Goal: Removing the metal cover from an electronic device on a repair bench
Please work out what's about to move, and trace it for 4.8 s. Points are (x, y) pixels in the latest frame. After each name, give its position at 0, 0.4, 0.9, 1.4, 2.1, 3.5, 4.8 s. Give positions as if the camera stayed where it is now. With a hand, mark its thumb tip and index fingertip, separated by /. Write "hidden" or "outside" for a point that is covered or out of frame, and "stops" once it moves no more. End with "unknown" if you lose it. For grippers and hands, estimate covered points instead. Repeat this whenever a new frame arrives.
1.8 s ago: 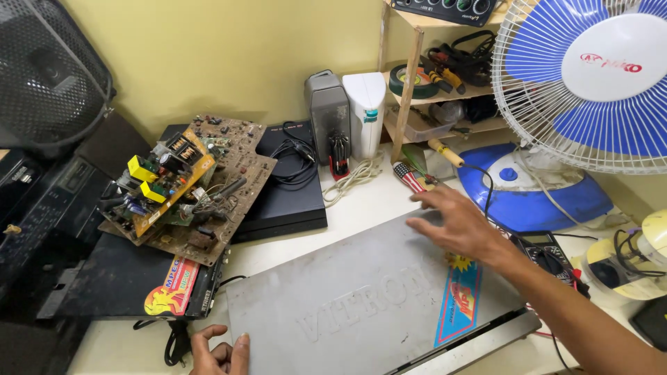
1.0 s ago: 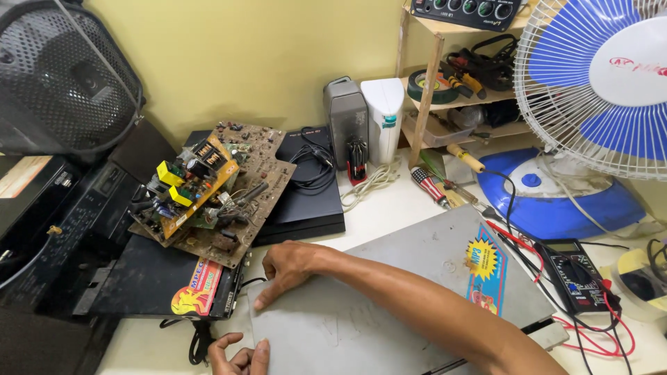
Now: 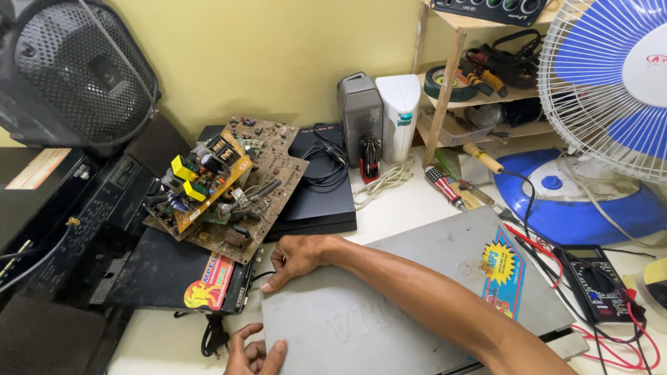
left hand: (282, 342)/(263, 331) (271, 317)/(272, 343) (278, 319)/(283, 334) (269, 340)/(275, 319) (280, 321)/(276, 333) (278, 317)/(282, 318) (293, 314)/(290, 317)
right hand: (265, 290)/(286, 276) (286, 292)/(298, 276) (289, 295)/(302, 278) (289, 287)/(302, 275) (493, 235)/(501, 227) (497, 245)/(494, 246) (497, 243)/(495, 241)

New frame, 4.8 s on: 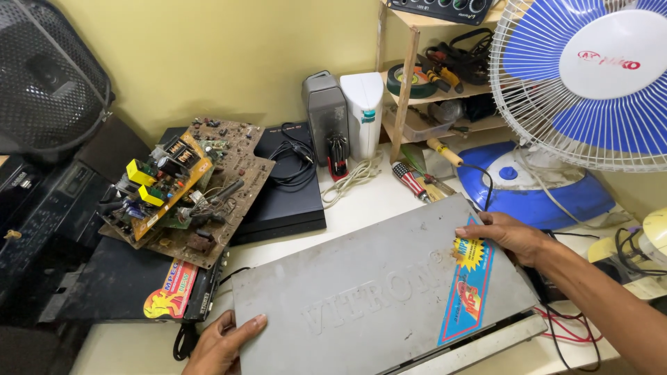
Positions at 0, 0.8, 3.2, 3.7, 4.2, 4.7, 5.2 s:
left hand: (262, 316)/(260, 319) (263, 359)/(230, 326) unknown
right hand: (459, 233)/(458, 232) (432, 204)/(434, 194) (238, 288)/(267, 274) (232, 288)/(261, 270) (226, 289)/(254, 265) (231, 275)/(264, 268) (226, 281)/(262, 273)

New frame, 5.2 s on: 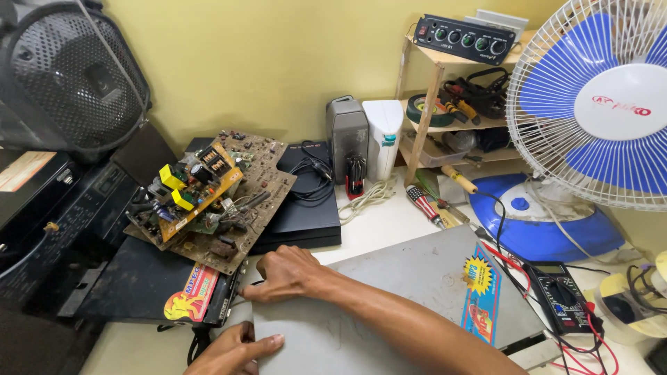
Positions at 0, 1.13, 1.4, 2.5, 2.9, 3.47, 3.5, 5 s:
left hand: (281, 336)/(260, 349) (284, 338)/(248, 349) (283, 337)/(248, 347) (277, 315)/(256, 344) (278, 314)/(260, 335) (281, 298)/(269, 316) (282, 298)/(269, 316) (284, 290)/(275, 307)
right hand: (245, 289)/(280, 284) (490, 266)/(488, 276) (485, 264)/(480, 282) (462, 233)/(470, 253) (462, 230)/(460, 248) (462, 223)/(459, 235) (461, 219)/(459, 236) (464, 216)/(468, 241)

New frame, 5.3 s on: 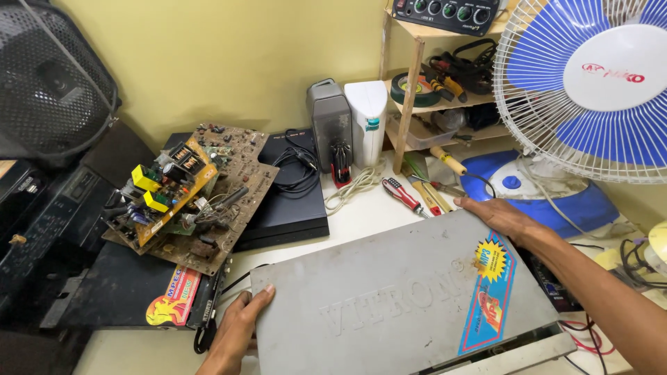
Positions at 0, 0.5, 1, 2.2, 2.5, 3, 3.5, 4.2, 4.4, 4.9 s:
grey metal VITRON cover: (399, 299) (397, 294) (396, 292) (390, 297) (398, 291) (417, 274) (415, 274) (400, 264) (393, 253) (395, 251)
left hand: (269, 286)/(250, 292) (266, 283)/(248, 291) (265, 281)/(259, 294) (249, 294)/(250, 291) (251, 289)/(259, 278) (264, 254)/(263, 257) (261, 247)/(278, 238) (252, 246)/(272, 237) (252, 246)/(273, 235) (259, 252)/(264, 238)
right hand: (456, 200)/(462, 230) (455, 190)/(463, 215) (455, 184)/(462, 208) (473, 196)/(464, 207) (484, 183)/(474, 200) (524, 168)/(510, 177) (540, 169)/(524, 173) (535, 207)/(532, 196) (542, 221)/(525, 211) (542, 238)/(541, 229)

